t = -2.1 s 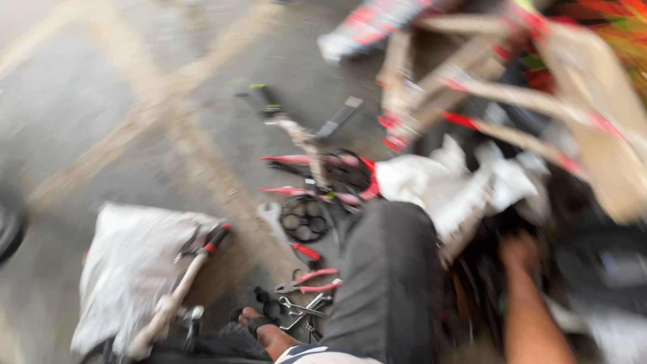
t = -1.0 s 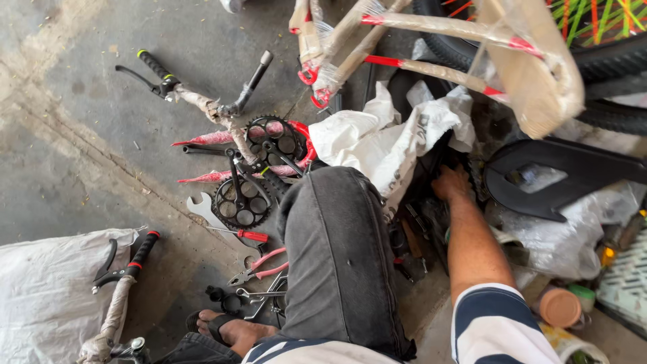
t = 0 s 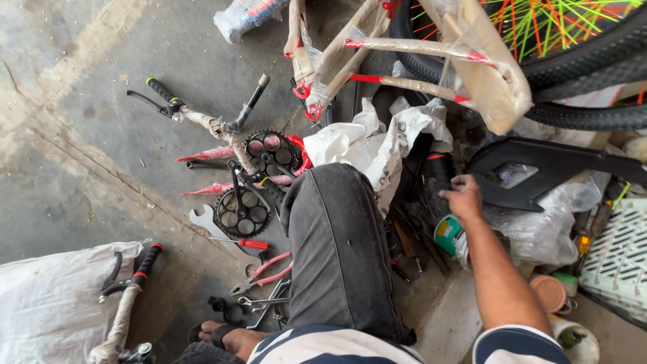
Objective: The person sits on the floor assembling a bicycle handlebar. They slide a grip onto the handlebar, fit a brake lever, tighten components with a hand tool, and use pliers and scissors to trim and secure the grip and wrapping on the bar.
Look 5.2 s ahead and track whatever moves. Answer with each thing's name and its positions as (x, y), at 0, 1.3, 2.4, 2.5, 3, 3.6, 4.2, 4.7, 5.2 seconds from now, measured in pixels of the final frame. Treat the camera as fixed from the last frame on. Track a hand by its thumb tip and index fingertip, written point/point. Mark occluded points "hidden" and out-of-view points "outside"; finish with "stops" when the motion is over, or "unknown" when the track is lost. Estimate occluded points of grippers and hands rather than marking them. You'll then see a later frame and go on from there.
black rubber grip with red rings: (438, 174) (211, 314) (201, 312) (210, 303) (206, 307) (225, 285) (205, 296) (171, 317) (184, 308)
dark oil bottle with green cap: hidden hidden hidden hidden hidden hidden (367, 176) (175, 277) (141, 310)
left hand: (175, 334)/(157, 333) (182, 296)/(212, 258) (216, 312)/(213, 301) (213, 307)/(219, 297) (220, 312)/(216, 301) (240, 296)/(223, 273) (223, 301)/(198, 286) (192, 322)/(152, 301) (208, 309)/(166, 299)
right hand: (439, 178)/(450, 166) (212, 347)/(190, 325) (446, 203)/(464, 179) (502, 219)/(527, 196) (562, 310)/(583, 308) (416, 178)/(426, 163) (357, 199)/(342, 172) (183, 263)/(140, 273) (146, 311)/(117, 305)

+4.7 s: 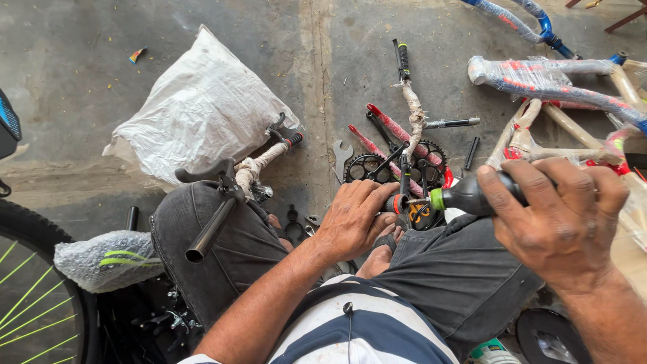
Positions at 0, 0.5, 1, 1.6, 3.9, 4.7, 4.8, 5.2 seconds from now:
black rubber grip with red rings: (390, 204) (386, 206) (387, 209) (385, 209) (407, 237) (390, 182) (430, 164) (489, 116)
wrapped handlebar with brake levers and red-trimmed grip: (249, 172) (249, 172) (249, 172) (249, 172) (249, 172) (270, 135) (303, 116) (328, 124)
left hand: (395, 221)/(397, 184) (394, 223)/(392, 190) (394, 224)/(394, 192) (388, 220)/(392, 192) (417, 255)/(420, 223) (287, 100)/(284, 91) (368, 84)/(362, 65) (433, 137)/(429, 116)
right hand: (505, 192)/(486, 172) (485, 196)/(472, 175) (486, 196)/(473, 179) (485, 198)/(470, 179) (478, 276)/(499, 233) (382, 196)/(387, 168) (419, 182)/(428, 145) (485, 137)/(494, 91)

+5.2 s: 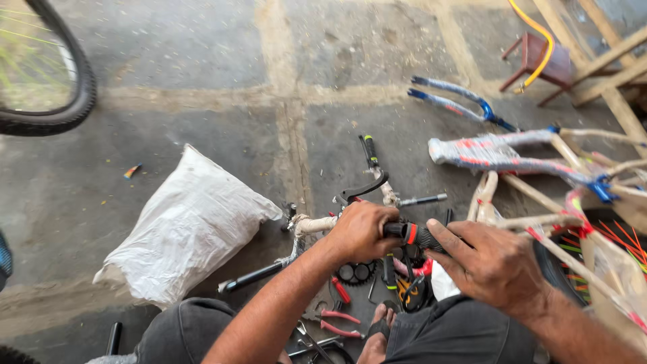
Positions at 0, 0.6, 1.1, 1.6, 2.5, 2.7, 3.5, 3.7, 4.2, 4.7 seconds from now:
black rubber grip with red rings: (433, 240) (436, 265) (430, 257) (423, 262) (391, 233) (395, 215) (291, 150) (276, 132) (265, 113) (251, 112)
wrapped handlebar with brake levers and red-trimmed grip: (308, 225) (308, 239) (304, 237) (306, 238) (293, 226) (290, 224) (271, 226) (268, 214) (263, 199) (252, 196)
red-handled screwdriver: (338, 286) (338, 286) (338, 286) (338, 286) (338, 286) (338, 286) (338, 286) (330, 284) (305, 289) (305, 289)
left hand: (397, 246)/(391, 227) (409, 263)/(403, 250) (406, 266)/(408, 245) (405, 265)/(405, 250) (379, 234)/(371, 221) (378, 231)/(362, 217) (335, 144)/(327, 140) (319, 125)/(308, 131) (305, 108)/(297, 116) (289, 106)/(281, 112)
right hand: (435, 256)/(432, 222) (447, 286)/(436, 251) (429, 278)/(420, 247) (440, 270)/(429, 241) (375, 192)/(385, 188) (398, 188)/(386, 178) (316, 274)/(325, 261) (316, 289)/(323, 272) (308, 279)/(328, 262) (321, 264)/(331, 262)

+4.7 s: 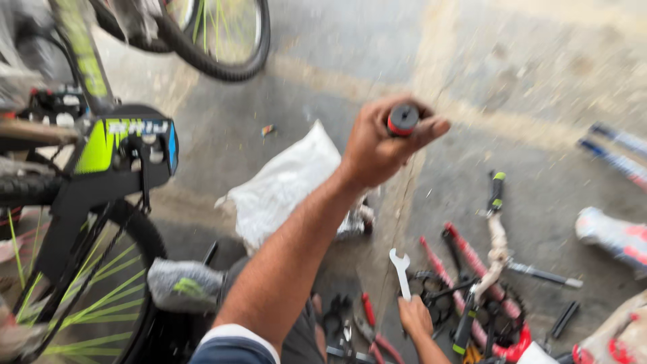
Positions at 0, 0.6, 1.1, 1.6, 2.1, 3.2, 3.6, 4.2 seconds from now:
black rubber grip with red rings: (401, 120) (456, 130) (468, 153) (476, 171) (472, 185) (461, 195) (454, 200) (456, 197)
wrapped handlebar with brake levers and red-trimmed grip: (362, 197) (387, 176) (377, 202) (376, 212) (374, 218) (373, 223) stops
large flat steel wrench: (403, 278) (521, 294) outside (645, 231) (521, 173) (494, 216) (488, 210) outside
left hand: (444, 127)/(431, 129) (482, 141)/(457, 141) (485, 167)/(462, 161) (492, 189)/(470, 176) (490, 200)/(470, 183) (485, 212)/(468, 191) (479, 214)/(464, 195) (475, 213)/(457, 195)
right hand: (395, 287)/(406, 290) outside outside outside (623, 283)/(618, 263) (528, 295)/(549, 246) (544, 292)/(551, 261) (615, 309)/(600, 302)

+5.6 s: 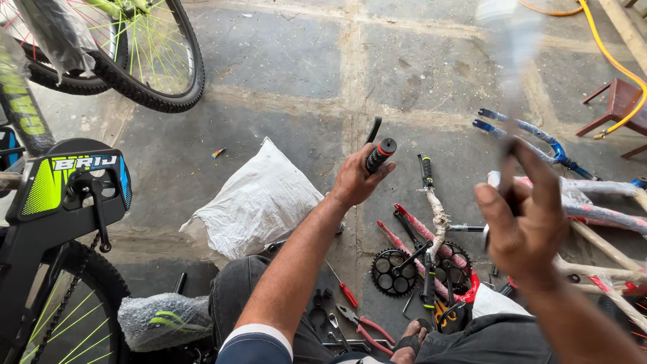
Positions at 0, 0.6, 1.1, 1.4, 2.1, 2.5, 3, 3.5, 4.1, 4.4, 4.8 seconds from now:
black rubber grip with red rings: (380, 155) (373, 151) (356, 157) (325, 153) (307, 159) (339, 157) (371, 161) (372, 160) (321, 160) (296, 158) (339, 198)
wrapped handlebar with brake levers and red-trimmed grip: (341, 202) (341, 208) (341, 210) (339, 213) (337, 195) (343, 206) (355, 211) (353, 214) (347, 216) (363, 234) (370, 273)
large flat steel wrench: (511, 106) (411, 154) (386, 169) (408, 187) (382, 225) (412, 201) (425, 137) (427, 151) (364, 305) (373, 307) (373, 307)
left hand: (397, 163)/(383, 154) (393, 161)/(380, 144) (381, 156)/(367, 139) (341, 149)/(331, 139) (265, 131)/(311, 140) (363, 150)/(353, 155) (393, 164)/(376, 166) (393, 163)/(379, 162) (362, 182)/(346, 171) (358, 194)/(343, 181) (390, 250)/(394, 221)
right hand: (475, 192)/(504, 149) (434, 213)/(443, 173) (421, 212)/(429, 166) (421, 243)/(432, 210) (395, 266)/(403, 242) (422, 254)/(436, 223) (445, 199)/(452, 153) (443, 220)/(450, 177) (360, 311)/(370, 288) (374, 277)/(391, 251) (349, 285)/(349, 270)

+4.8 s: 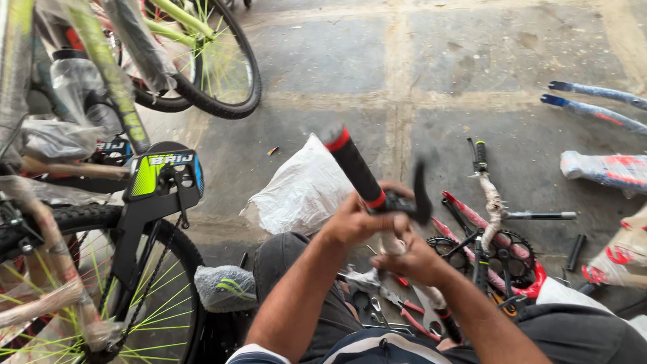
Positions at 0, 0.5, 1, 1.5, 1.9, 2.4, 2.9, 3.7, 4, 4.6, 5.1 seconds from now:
black rubber grip with red rings: (355, 169) (351, 154) (259, 165) (287, 191) (305, 202) (337, 226) (339, 218) (336, 213) (337, 215) (344, 203) (344, 202)
wrapped handlebar with brake levers and red-trimmed grip: (392, 243) (402, 220) (359, 204) (337, 215) (344, 209) (353, 217) (350, 225) stops
small hex key: hidden hidden hidden hidden hidden hidden (400, 244) (353, 206) (353, 204) (352, 207) (354, 197)
left hand: (404, 215)/(410, 190) (404, 181)/(399, 167) (334, 172)/(323, 161) (329, 192)/(312, 183) (329, 213)/(322, 185) (353, 230)/(340, 202) (350, 226)/(336, 205) (347, 225)/(332, 212) (349, 226)/(334, 212) (352, 216)/(339, 204) (351, 213)/(340, 203)
right hand: (377, 257)/(378, 244) (390, 233)/(400, 216) (425, 259)/(442, 227) (434, 275)/(443, 263) (441, 283)/(450, 287) (444, 282)/(453, 278) (398, 246)/(399, 243) (358, 216)/(358, 210) (359, 212)/(356, 207) (357, 226)/(362, 204) (361, 185)/(355, 185)

